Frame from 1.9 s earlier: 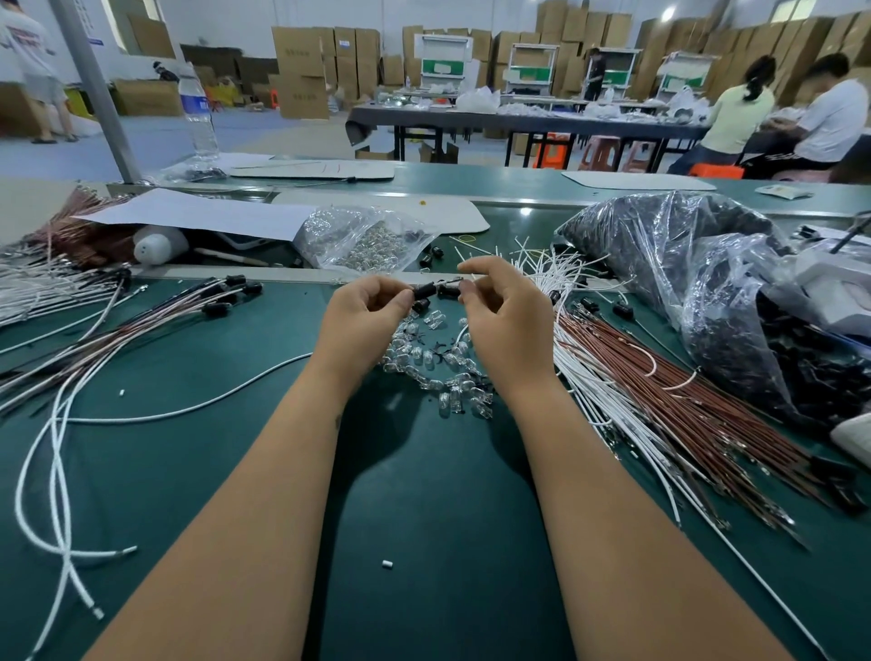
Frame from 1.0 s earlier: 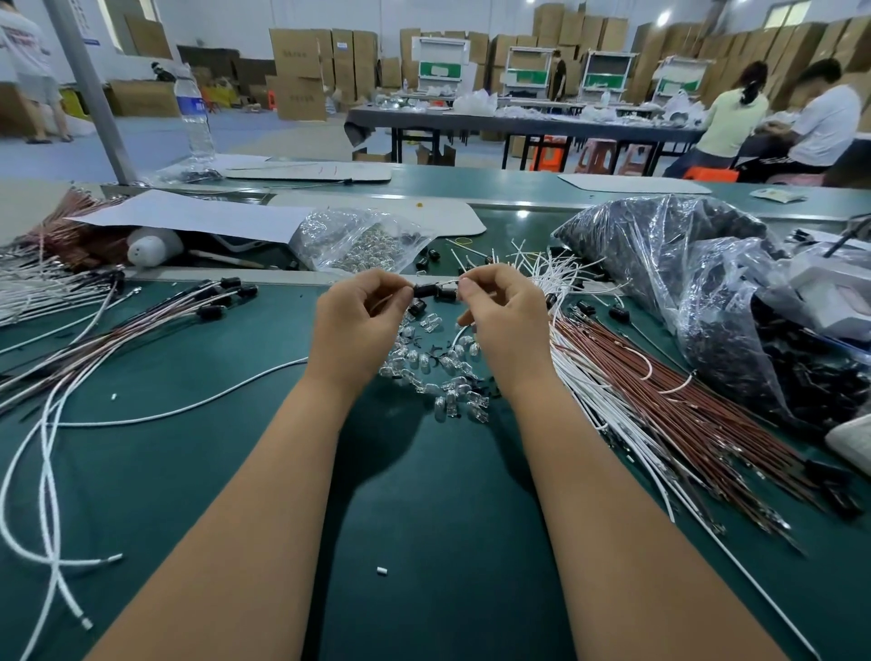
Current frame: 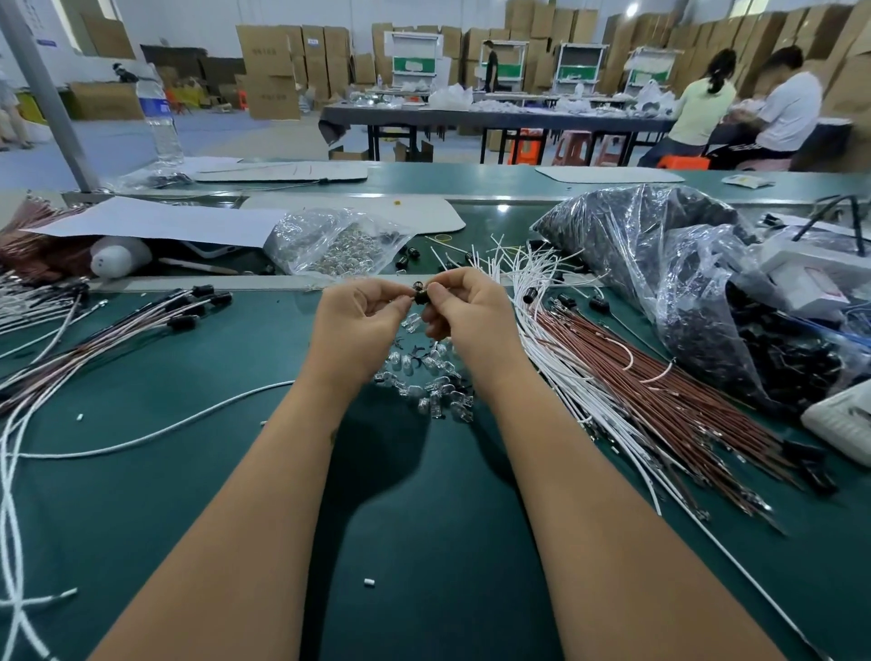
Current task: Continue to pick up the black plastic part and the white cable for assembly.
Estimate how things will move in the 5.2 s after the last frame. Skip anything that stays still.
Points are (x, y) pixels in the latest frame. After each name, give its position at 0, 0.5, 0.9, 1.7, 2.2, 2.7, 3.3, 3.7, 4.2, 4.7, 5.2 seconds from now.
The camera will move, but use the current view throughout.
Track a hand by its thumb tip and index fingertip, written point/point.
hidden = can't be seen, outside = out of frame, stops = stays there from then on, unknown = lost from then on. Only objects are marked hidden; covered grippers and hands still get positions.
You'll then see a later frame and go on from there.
black plastic socket: (421, 294) (425, 296) (428, 307) (404, 301) (416, 299) (438, 294) (413, 302) (403, 298) (408, 299) (416, 301) (419, 300)
long white cable: (204, 412) (210, 418) (209, 421) (181, 442) (184, 437) (163, 398) (201, 373) (206, 358) (212, 359) stops
short brown wire: hidden hidden hidden (439, 297) (374, 305) (365, 289) (385, 305) (290, 348) (292, 353) (296, 361) (296, 360)
left hand: (410, 299)/(422, 294) (410, 297)/(413, 297) (416, 307)/(421, 309) (393, 299)/(395, 305) (400, 301)/(403, 304) (326, 315)/(335, 290) (394, 308)/(400, 302) (387, 303)/(393, 306) (396, 305)/(401, 313) (405, 313)/(409, 322) (409, 314)/(414, 319)
right hand: (433, 289)/(428, 290) (570, 330)/(574, 328) (590, 314)/(606, 303) (453, 296)/(437, 294) (440, 303)/(424, 273) (454, 298)/(446, 289) (426, 304)/(415, 298) (432, 294)/(428, 296) (440, 283)/(437, 290) (432, 289)/(431, 294) (439, 292)/(432, 295)

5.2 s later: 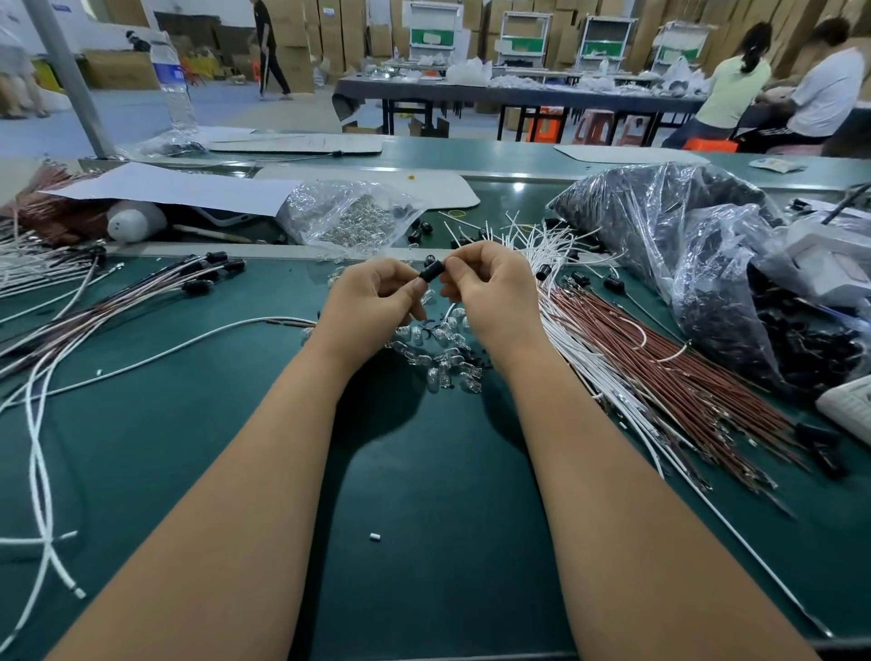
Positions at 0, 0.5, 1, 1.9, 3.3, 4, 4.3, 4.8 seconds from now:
black plastic socket: (431, 271) (427, 267) (421, 266) (423, 280) (425, 262) (457, 239) (389, 240) (276, 243)
long white cable: (229, 324) (224, 327) (221, 325) (215, 327) (215, 335) (168, 315) (80, 369) (112, 348)
short brown wire: (308, 326) (304, 327) (287, 328) (301, 331) (294, 335) (370, 255) (310, 269) (207, 293)
left hand: (421, 284)/(426, 290) (414, 279)/(421, 286) (408, 283)/(416, 278) (406, 289)/(417, 296) (410, 269)/(417, 285) (359, 256)/(369, 252) (222, 302)/(201, 224) (404, 284)/(394, 256)
right hand: (452, 264)/(445, 266) (446, 270)/(434, 269) (427, 269)/(437, 269) (455, 263)/(438, 269) (442, 255)/(432, 256) (474, 240)/(468, 229) (473, 260)/(462, 236) (538, 272)/(526, 258)

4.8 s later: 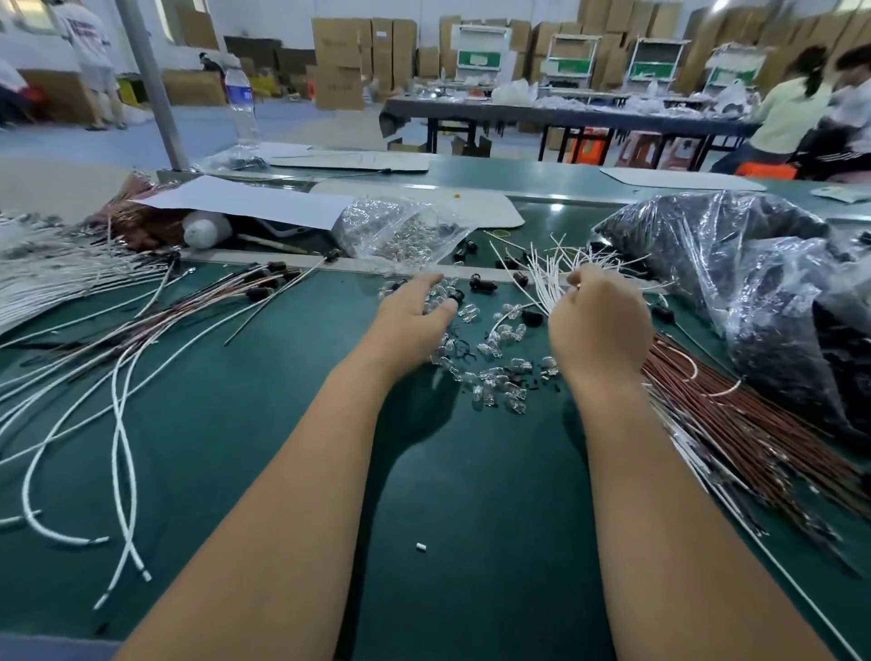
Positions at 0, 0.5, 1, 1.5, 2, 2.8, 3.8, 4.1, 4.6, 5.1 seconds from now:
black plastic socket: (532, 318) (532, 318) (532, 318) (532, 318) (532, 318) (527, 317) (469, 291) (449, 283) (461, 285) (459, 288)
long white cable: hidden hidden hidden hidden (622, 363) (659, 326) (677, 326) (685, 331) (689, 338) (690, 326)
left hand: (451, 301)/(442, 272) (467, 313)/(461, 292) (463, 321)/(461, 306) (466, 320)/(466, 301) (455, 275)/(472, 265) (444, 285)/(443, 279) (467, 294)/(481, 281) (448, 289)/(451, 269) (457, 293)/(461, 281) (454, 287)/(450, 289)
right hand: (586, 296)/(573, 281) (591, 304)/(573, 291) (564, 334)/(569, 329) (581, 329)/(574, 321) (555, 264)/(540, 259) (541, 319)/(528, 302) (490, 294)/(471, 274) (497, 291)/(485, 287) (496, 289)/(486, 287) (511, 301)/(483, 272)

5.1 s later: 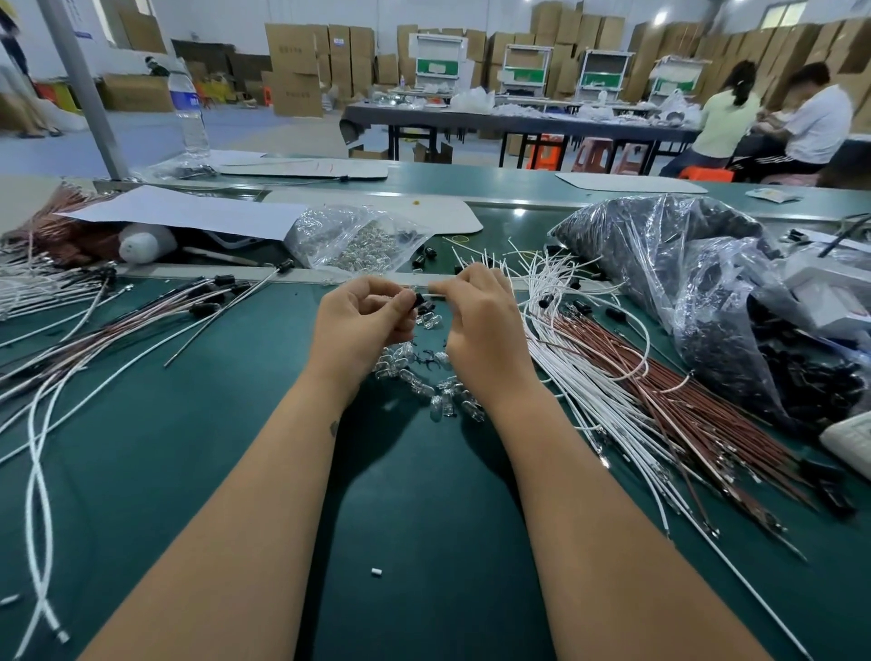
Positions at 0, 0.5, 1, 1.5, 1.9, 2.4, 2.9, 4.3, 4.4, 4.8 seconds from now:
black plastic socket: (415, 298) (415, 299) (418, 299) (453, 289) (468, 291) (506, 285) (423, 302) stops
long white cable: (640, 327) (640, 331) (637, 333) (598, 310) (409, 294) (340, 287) (220, 426) (201, 452) (201, 455) (194, 463)
left hand: (411, 297)/(407, 299) (406, 303)/(411, 291) (411, 295)/(413, 299) (360, 268)/(369, 295) (338, 281)/(330, 249) (314, 295)/(323, 299) (396, 299)/(414, 291) (411, 302)/(414, 300) (413, 304)/(417, 301) (418, 304)/(418, 305)
right hand: (468, 309)/(439, 281) (447, 300)/(436, 295) (440, 298)/(443, 269) (454, 290)/(455, 279) (474, 290)/(479, 290) (522, 295)/(514, 291) (431, 304)/(425, 305) (452, 293)/(444, 293) (451, 293)/(444, 295) (445, 297)/(441, 298)

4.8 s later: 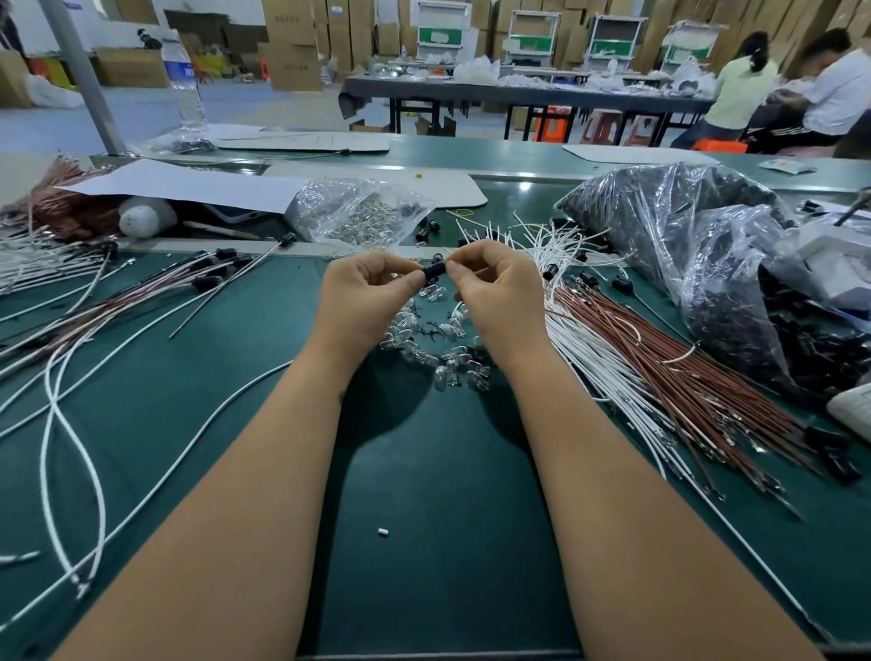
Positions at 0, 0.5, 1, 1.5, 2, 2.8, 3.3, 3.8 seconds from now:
black plastic socket: (433, 271) (430, 276) (423, 275) (397, 259) (404, 259) (411, 263) (420, 268) (423, 273)
long white cable: (201, 431) (195, 443) (188, 448) (184, 465) (192, 453) (181, 473) (187, 472) (195, 466)
short brown wire: hidden hidden hidden hidden hidden (581, 294) (557, 314) (557, 310)
left hand: (422, 274)/(422, 275) (420, 277)/(432, 266) (405, 267)/(416, 266) (381, 265)/(399, 261) (383, 263)/(401, 260) (385, 261)/(402, 261) (396, 263)/(409, 262) (399, 265)/(413, 263)
right hand: (449, 267)/(445, 267) (442, 271)/(436, 273) (502, 258)/(488, 268) (518, 311)/(515, 306) (591, 306)/(612, 294) (503, 253)/(501, 231) (446, 275)/(437, 273) (448, 277)/(441, 281)

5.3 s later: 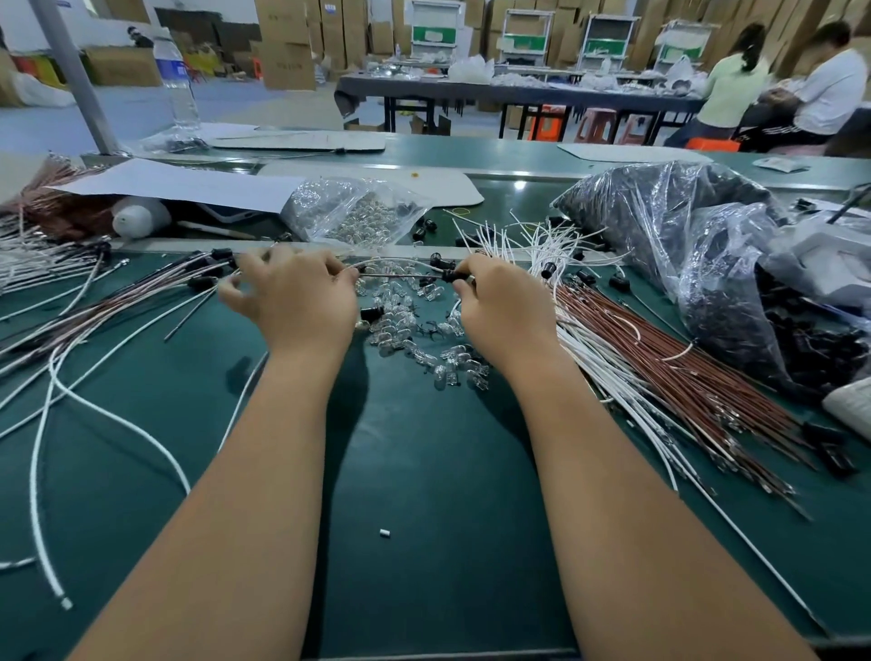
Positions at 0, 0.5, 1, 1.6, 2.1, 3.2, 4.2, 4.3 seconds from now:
black plastic socket: (456, 275) (447, 275) (418, 267) (426, 280) (433, 278) (440, 270) stops
long white cable: (242, 398) (162, 522) stops
short brown wire: (395, 275) (395, 276) (308, 314) (308, 323) (318, 326) (314, 345) (298, 348) (312, 324)
left hand: (345, 267)/(340, 267) (371, 271)/(389, 266) (396, 273)/(402, 274) (409, 282)/(414, 274) (416, 287)/(420, 293) (423, 277)/(423, 286) (415, 285)/(430, 281) (419, 280)/(427, 274)
right hand: (460, 276)/(461, 274) (450, 277)/(449, 275) (450, 274)/(449, 257) (461, 267)/(453, 264) (454, 273)/(445, 270) (457, 272)/(452, 274) (436, 277)/(438, 266) (429, 277)/(439, 261)

